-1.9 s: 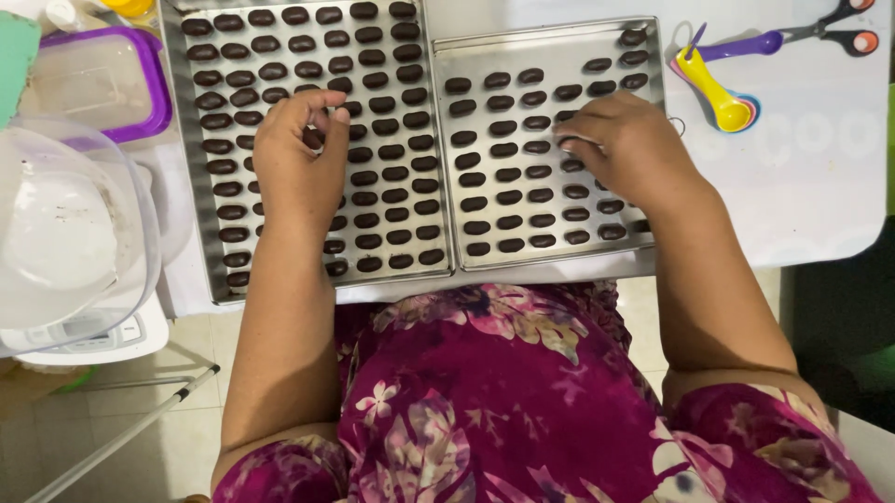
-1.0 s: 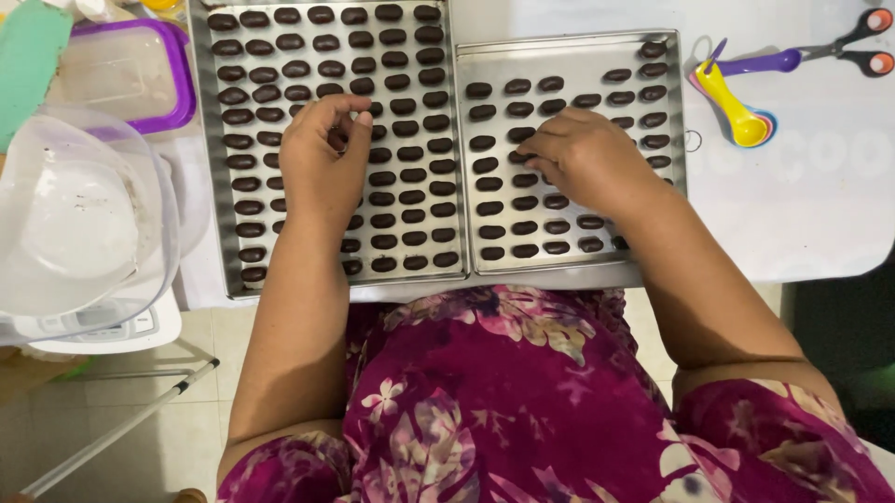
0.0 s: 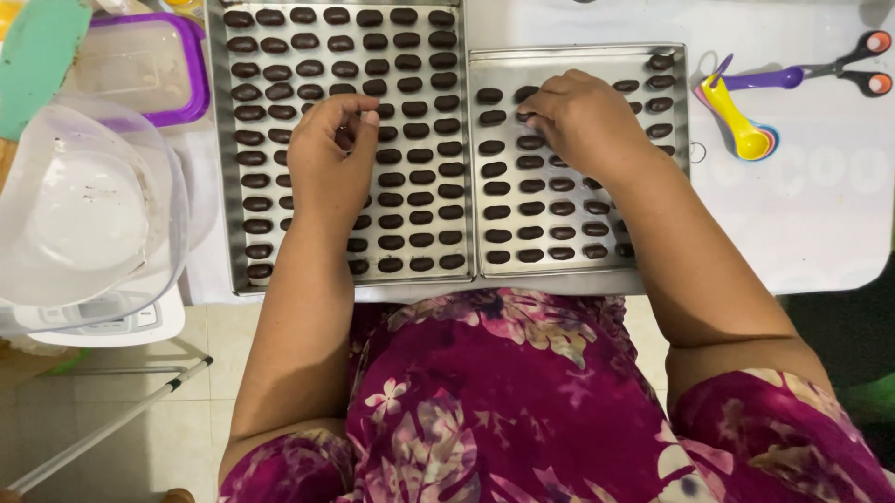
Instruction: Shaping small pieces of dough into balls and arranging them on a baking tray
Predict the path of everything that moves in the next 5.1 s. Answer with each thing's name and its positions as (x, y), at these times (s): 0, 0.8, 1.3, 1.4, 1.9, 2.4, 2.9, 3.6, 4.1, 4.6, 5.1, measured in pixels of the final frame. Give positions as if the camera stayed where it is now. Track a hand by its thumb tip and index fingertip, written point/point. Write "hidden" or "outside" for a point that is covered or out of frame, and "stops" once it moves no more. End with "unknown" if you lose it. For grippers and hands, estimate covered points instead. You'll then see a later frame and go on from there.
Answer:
left hand: (369, 116)/(378, 108) (343, 110)/(344, 89) (348, 110)/(351, 91) (348, 110)/(350, 91) (347, 110)/(352, 91) (351, 109)/(355, 93) (353, 110)/(358, 94) (356, 111)/(362, 95) stops
right hand: (532, 120)/(520, 108) (497, 128)/(487, 116) (498, 96)/(487, 83) (495, 100)/(482, 84) (525, 70)/(511, 58) (534, 102)/(518, 94) (589, 92)/(573, 88) (578, 138)/(565, 133) (569, 167)/(559, 151) (580, 156)/(571, 146) (568, 96)/(553, 86)

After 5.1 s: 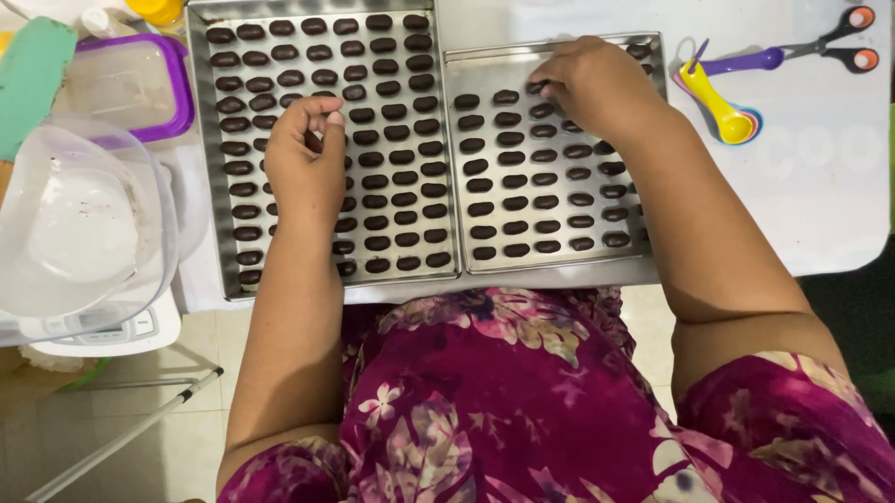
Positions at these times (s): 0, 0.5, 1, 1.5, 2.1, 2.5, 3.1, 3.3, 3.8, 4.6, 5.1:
right hand: (546, 91)/(530, 82) (590, 71)/(572, 67) (584, 104)/(564, 99) (544, 115)/(535, 107) (545, 139)/(535, 130) (579, 131)/(571, 127) (580, 185)/(579, 174) (581, 184)/(581, 174) (577, 160)/(568, 144) (612, 151)/(603, 135) (627, 119)/(611, 106)

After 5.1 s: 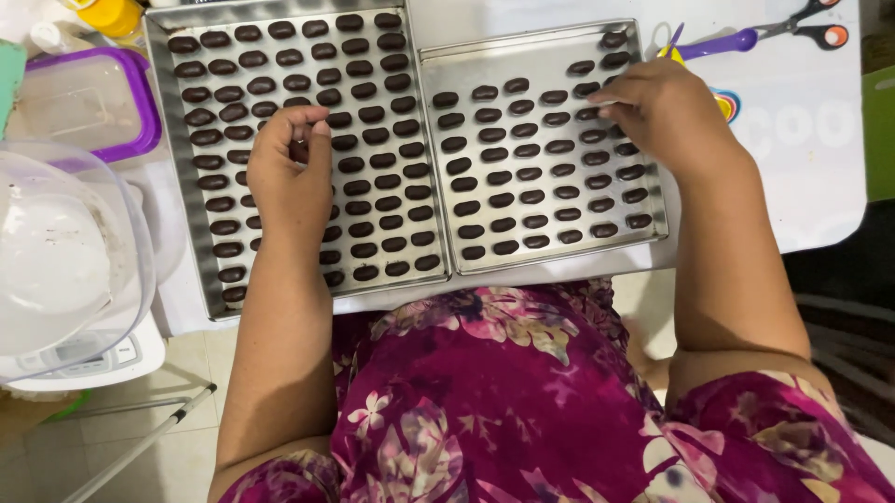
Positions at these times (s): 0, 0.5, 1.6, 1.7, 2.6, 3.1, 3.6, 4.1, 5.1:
left hand: (320, 129)/(327, 116) (320, 129)/(327, 116) (318, 128)/(325, 117) (319, 127)/(326, 116) (316, 126)/(322, 113) (213, 114)/(207, 89) (207, 79)/(227, 54) (248, 42)/(244, 10) (239, 78)/(242, 56)
right hand: (607, 111)/(591, 99) (578, 118)/(566, 102) (556, 107)/(543, 97) (555, 108)/(542, 95) (593, 77)/(580, 66) (589, 73)/(571, 58) (565, 77)/(558, 71) outside (585, 74)/(574, 63)

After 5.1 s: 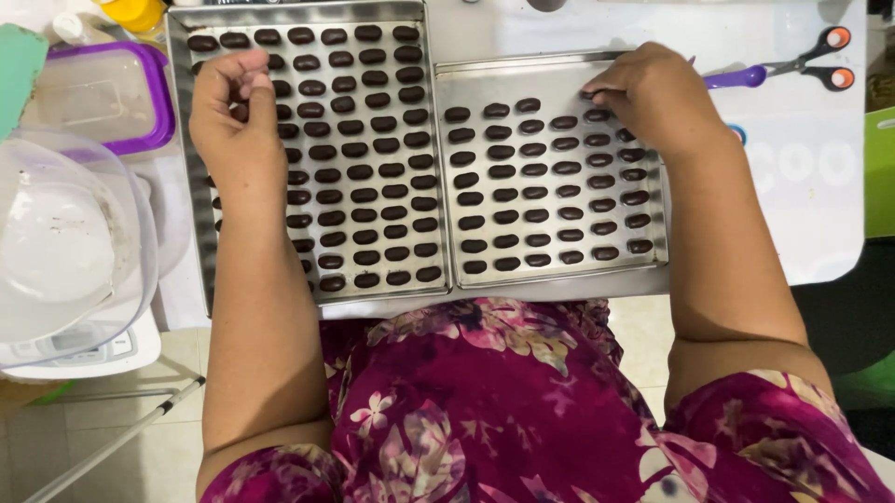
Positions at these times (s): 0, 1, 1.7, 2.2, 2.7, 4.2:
dark oval dough piece: hidden (621, 65) (604, 69) (523, 127) (500, 152) (620, 41)
left hand: (258, 81)/(264, 60) (265, 85)/(272, 66) (265, 86)/(271, 68) (446, 145)/(449, 100) (502, 163)/(492, 133) (399, 95)/(399, 70)
right hand: (598, 97)/(587, 86) (632, 68)/(626, 61) (611, 74)/(603, 60) (531, 139)/(525, 107) (498, 157)/(496, 141) (617, 52)/(616, 23)

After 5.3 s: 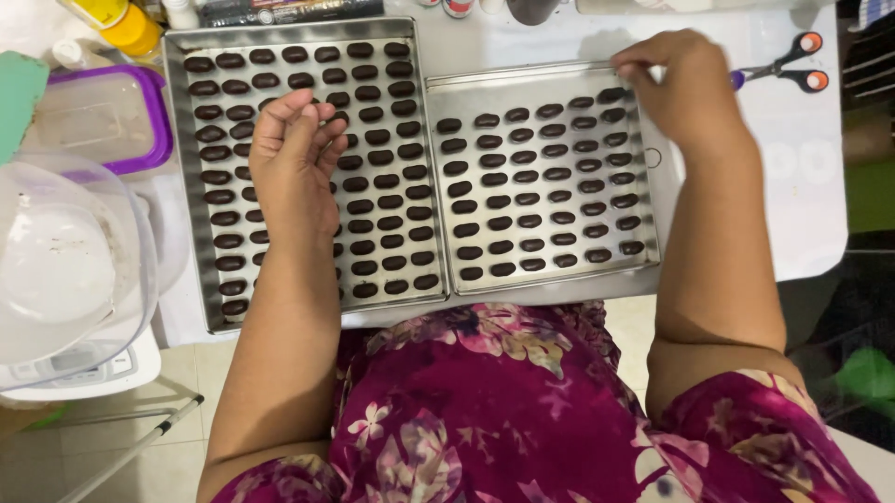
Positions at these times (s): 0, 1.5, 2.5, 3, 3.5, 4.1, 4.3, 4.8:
right hand: (619, 72)/(612, 61) (625, 139)/(614, 128) (633, 177)/(622, 167) (635, 188)/(619, 181) (632, 210)/(619, 194) (597, 198)/(582, 186) (617, 176)/(605, 156) (625, 141)/(618, 131)

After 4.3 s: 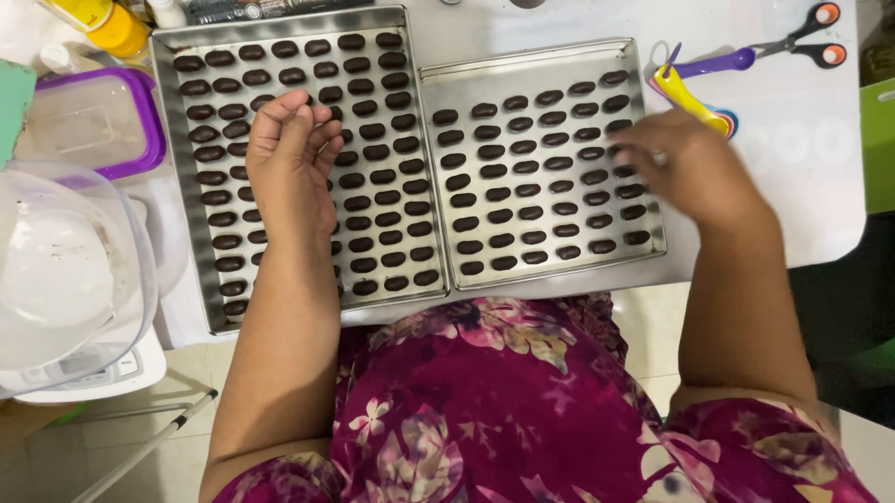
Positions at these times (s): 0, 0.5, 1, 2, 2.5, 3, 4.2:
right hand: (621, 163)/(608, 142) (630, 126)/(621, 116) (648, 202)/(636, 200) (639, 227)/(626, 212) (645, 203)/(625, 188) (635, 177)/(622, 162) (639, 131)/(628, 115)

